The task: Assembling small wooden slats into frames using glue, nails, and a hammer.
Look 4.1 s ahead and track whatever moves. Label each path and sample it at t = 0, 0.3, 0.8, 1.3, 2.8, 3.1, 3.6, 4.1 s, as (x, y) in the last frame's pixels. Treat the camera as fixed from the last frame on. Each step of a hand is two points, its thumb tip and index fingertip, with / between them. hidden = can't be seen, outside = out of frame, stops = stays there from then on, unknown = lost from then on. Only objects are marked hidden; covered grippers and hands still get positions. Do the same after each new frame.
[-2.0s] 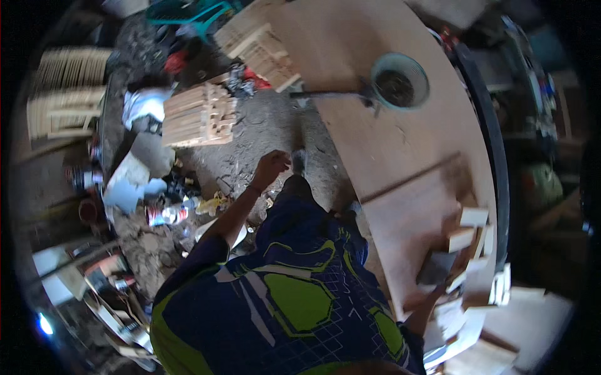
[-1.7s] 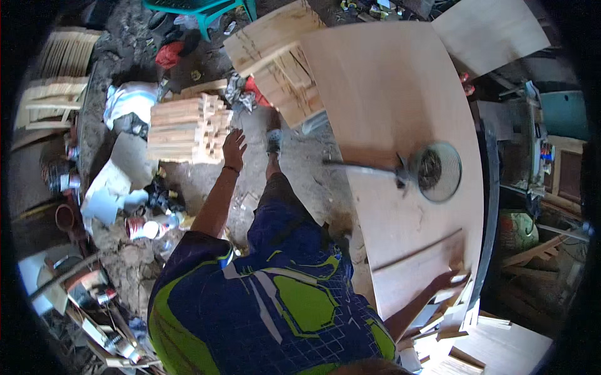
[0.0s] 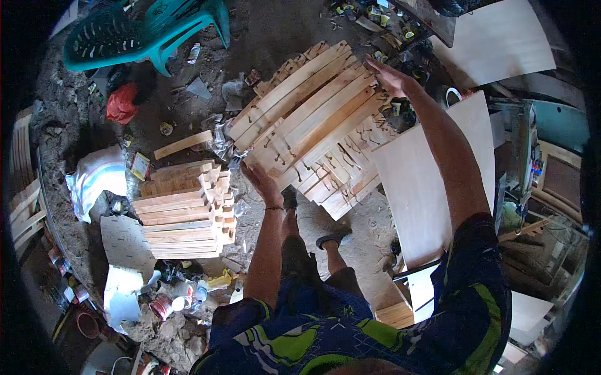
bundle of long wooden slats with nails: (315, 122) (322, 124) (313, 131) (349, 165) (493, 232) (495, 239) stops
long wooden slat with nails: hidden hidden hidden hidden (493, 238) (496, 247) (529, 240) (521, 319)
left hand: (252, 164)/(240, 161) (258, 161)/(246, 157) (250, 175)/(235, 169) (246, 215)/(217, 200) (491, 251)/(495, 245) (490, 250)/(495, 246) (546, 240)/(552, 232) unknown
right hand: (365, 58)/(363, 62) (375, 65)/(373, 66) (363, 62)/(362, 66) (481, 138)/(453, 123) (492, 251)/(488, 247) (503, 253)/(500, 247) (408, 315)/(402, 313) (371, 309)/(369, 307)

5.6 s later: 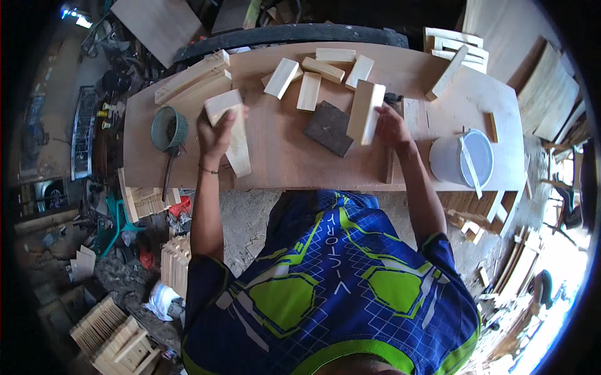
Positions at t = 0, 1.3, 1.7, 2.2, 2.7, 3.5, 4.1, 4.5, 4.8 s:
long wooden slat with nails: (233, 133) (259, 127) stops
short wooden block: (365, 112) (325, 121) stops
left hand: (234, 113)/(237, 102) (316, 119)/(308, 96) (318, 122)/(306, 103) (321, 122)/(311, 101) (320, 121)/(308, 98) (317, 120)/(308, 97) stops
right hand: (377, 105)/(363, 98) (325, 124)/(325, 107) (326, 126)/(325, 108) (326, 126)/(326, 107) (325, 124)/(324, 108) (326, 117)/(320, 107) (323, 122)/(322, 110) stops

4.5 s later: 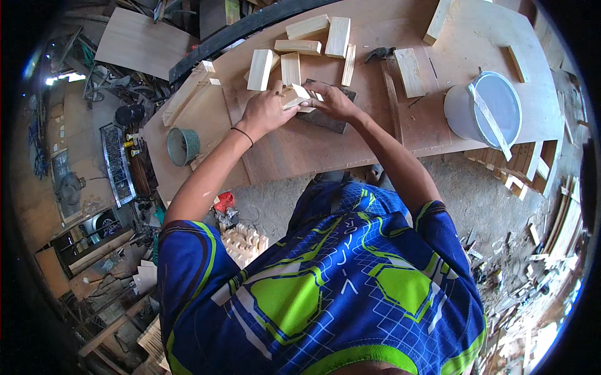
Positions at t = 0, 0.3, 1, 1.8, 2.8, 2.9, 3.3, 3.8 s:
claw hammer with wooden handle: (390, 86) (390, 86) (390, 86) (367, 82) (320, 102) (331, 93) (324, 98) (405, 78)
right hand: (303, 105)/(302, 89) (303, 104)/(302, 88) (339, 101)/(340, 80) (372, 116)/(377, 109) (347, 128)/(358, 120) (345, 128)/(358, 121) (351, 127)/(360, 115) (364, 140)/(369, 135)

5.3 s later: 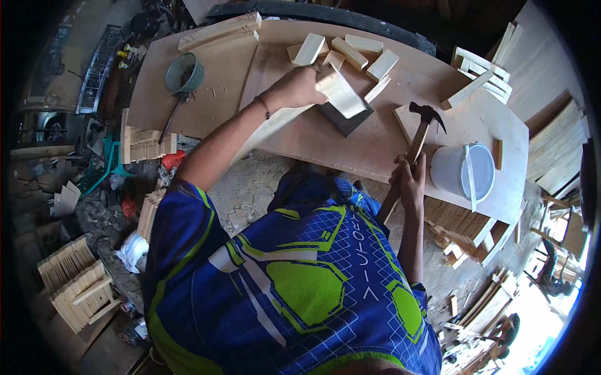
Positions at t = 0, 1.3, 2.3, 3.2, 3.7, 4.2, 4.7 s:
long wooden slat with nails: (280, 114) (277, 94) (272, 94) (304, 86) (293, 81) (293, 77) (304, 79)
short wooden block: (346, 99) (343, 111) (334, 50) (273, 100) (242, 132) (240, 122) (251, 120)
short wooden block: (406, 122) (406, 122) (406, 122) (406, 122) (410, 114) (343, 91) (345, 93)
claw hammer with wooden handle: (414, 150) (380, 118) (385, 128) (391, 127) (397, 126) stops
left hand: (324, 99)/(322, 81) (322, 107)/(330, 79) (281, 63)/(286, 53) (300, 99)/(300, 70) (284, 98)/(279, 70) (302, 90)/(298, 64) (315, 91)/(310, 72)
right hand: (402, 156)/(404, 153) (389, 150)/(395, 148) (387, 142)/(396, 133) (385, 84)/(388, 78) (399, 116)/(414, 107) (339, 97)/(347, 82) (342, 90)/(347, 84)

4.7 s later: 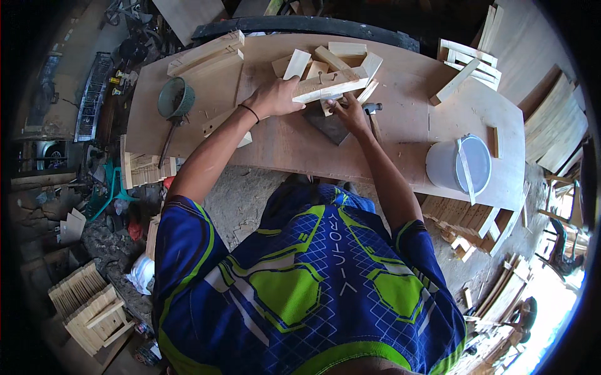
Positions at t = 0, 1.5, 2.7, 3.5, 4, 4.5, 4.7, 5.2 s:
claw hammer with wooden handle: (377, 129) (377, 129) (377, 129) (375, 125) (359, 114) (356, 108) (354, 108) (346, 117)
right hand: (328, 101)/(332, 93) (329, 102)/(334, 96) (330, 101)/(334, 95) (376, 140)/(385, 138) (369, 123)/(376, 123) (367, 123)/(374, 123) (368, 123)/(376, 121) (372, 136)/(378, 134)

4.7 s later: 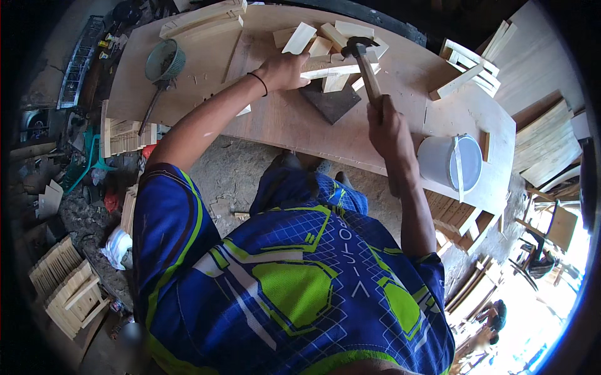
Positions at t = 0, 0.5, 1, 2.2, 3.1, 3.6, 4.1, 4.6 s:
long wooden slat with nails: (300, 70) (300, 70) (303, 69) (279, 77) (302, 65) (324, 68) (343, 73) (327, 80)
short wooden block: (244, 110) (243, 111) (245, 107) (241, 190) (248, 161) (260, 154) (266, 148) hidden
short wooden block: (335, 82) (335, 83) (338, 82) (370, 94) (383, 85) (408, 104) (410, 111) (371, 101)
claw hammer with wooden handle: (372, 86) (363, 95) (465, 150) (358, 139) (431, 136) (385, 132) (401, 148) (410, 149)
left hand: (307, 81)/(303, 60) (308, 80)/(304, 63) (307, 80)/(306, 59) (298, 87)/(297, 90) (324, 78)/(325, 59) (344, 88)/(351, 65) (356, 90)/(368, 66) (338, 94)/(342, 72)
right hand: (374, 105)/(382, 105) (375, 119)/(381, 118) (404, 136)/(410, 136) (366, 134)/(360, 146) (399, 154)/(417, 138) (371, 150)/(395, 132) (385, 163)/(408, 148) (395, 164)/(400, 161)

